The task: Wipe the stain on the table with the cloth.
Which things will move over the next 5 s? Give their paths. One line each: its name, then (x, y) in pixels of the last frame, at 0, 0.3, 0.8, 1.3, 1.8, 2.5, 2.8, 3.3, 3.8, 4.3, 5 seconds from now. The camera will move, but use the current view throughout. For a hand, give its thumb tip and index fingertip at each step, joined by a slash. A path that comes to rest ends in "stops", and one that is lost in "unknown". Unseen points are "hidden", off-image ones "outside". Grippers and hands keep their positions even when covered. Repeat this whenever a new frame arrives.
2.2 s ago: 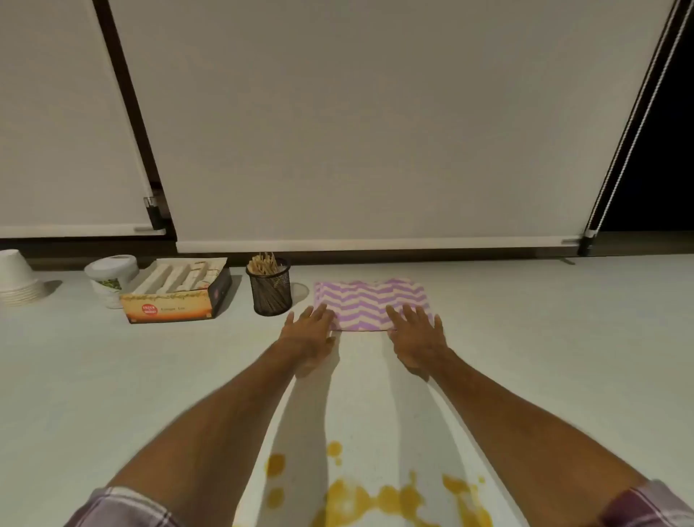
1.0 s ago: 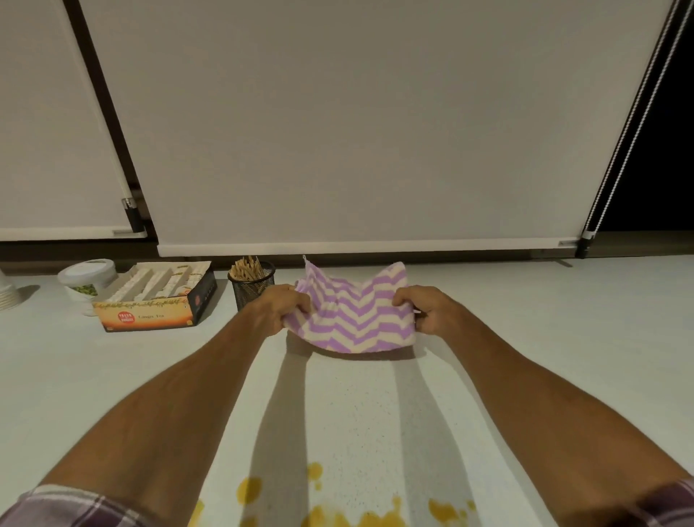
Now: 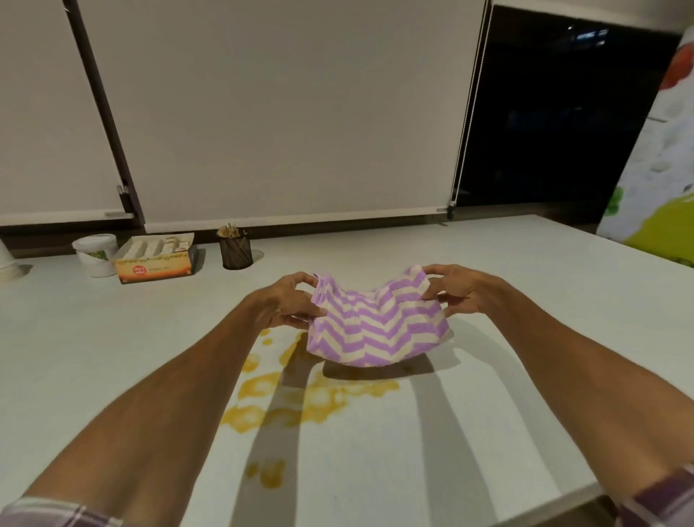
purple and white chevron cloth: (376, 325) (408, 349) (443, 376) (442, 373) (409, 351) (384, 328) (347, 325) (293, 321) (226, 340) (205, 392) (235, 447)
left hand: (327, 310)/(322, 289) (357, 340)/(349, 317) (351, 352)/(340, 336) (157, 405)/(136, 387) (151, 414)/(133, 389) (151, 412)/(133, 387) (150, 411)/(132, 385) (149, 410)/(132, 384) (150, 409)/(132, 383) (118, 394)/(99, 382) (162, 415)/(144, 388)
right hand: (420, 298)/(414, 281) (452, 318)/(443, 303) (469, 335)/(480, 321) (381, 381)/(377, 352) (354, 360)/(354, 332) (340, 335)/(340, 313) (303, 338)/(303, 316) (256, 332)/(256, 311) (182, 362)/(181, 337) (155, 422)/(158, 384) (156, 473)/(179, 413)

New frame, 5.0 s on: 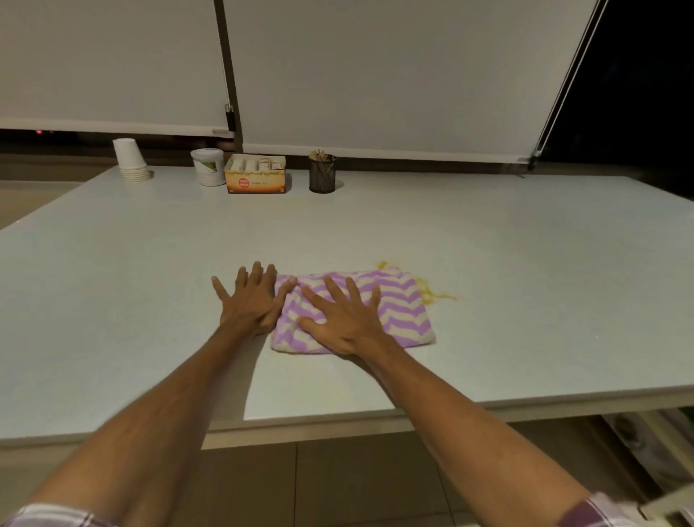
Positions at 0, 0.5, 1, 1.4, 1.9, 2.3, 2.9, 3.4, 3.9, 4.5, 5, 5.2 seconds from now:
purple and white chevron cloth: (351, 310) (392, 324) (455, 315) (500, 310) (460, 286) (405, 269) (398, 250) (385, 229) (332, 243) (377, 329) (506, 306) (496, 278)
left hand: (292, 282)/(271, 265) (300, 287)/(278, 270) (301, 287)/(279, 268) (299, 286)/(275, 268) (299, 287)/(274, 267) (296, 284)/(274, 265) (298, 284)/(275, 261) (298, 284)/(276, 261) (299, 282)/(274, 258) (295, 282)/(270, 264) (314, 274)/(285, 273) (319, 260)/(294, 245)
right hand: (297, 315)/(305, 283) (338, 331)/(342, 296) (404, 314)/(408, 285) (455, 312)/(456, 285) (418, 285)/(421, 262) (371, 273)/(371, 252) (370, 251)/(369, 234) (349, 227)/(354, 214) (293, 248)/(296, 230) (339, 340)/(341, 301) (461, 300)/(463, 276) (454, 270)/(460, 252)

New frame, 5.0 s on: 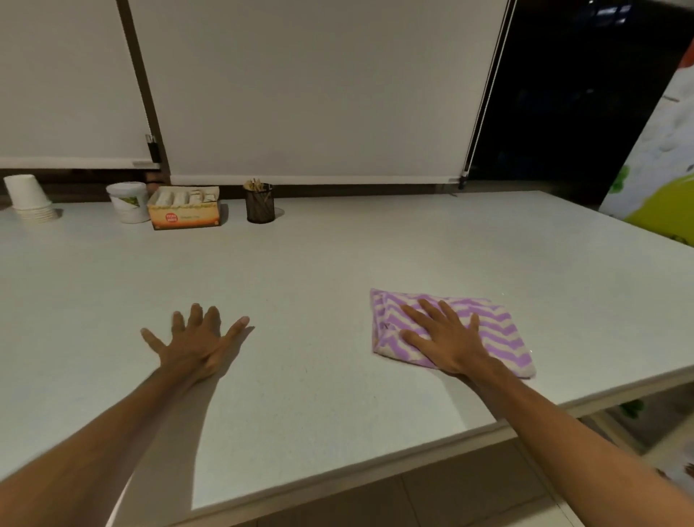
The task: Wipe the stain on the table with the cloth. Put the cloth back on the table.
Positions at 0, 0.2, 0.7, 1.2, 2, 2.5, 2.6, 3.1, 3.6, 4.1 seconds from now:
purple and white chevron cloth: (448, 331) (437, 302) (372, 266) (317, 274) (323, 275) (323, 274) (325, 264) (330, 213) (325, 212) (324, 219)
left hand: (247, 320)/(217, 319) (253, 303)/(227, 287) (261, 302)/(228, 284) (265, 289)/(235, 281) (292, 270)/(274, 261) (291, 268)/(285, 259) (292, 260)/(289, 246) (296, 198)/(287, 191) (292, 201)/(285, 196) (313, 218)/(300, 211)
right hand: (404, 331)/(405, 304) (396, 298)/(401, 279) (329, 265)/(335, 250) (336, 252)/(342, 239) (359, 262)/(364, 261) (350, 252)/(356, 251) (353, 245)/(358, 241) (356, 198)/(359, 194) (352, 199)/(355, 196) (333, 218)/(337, 209)

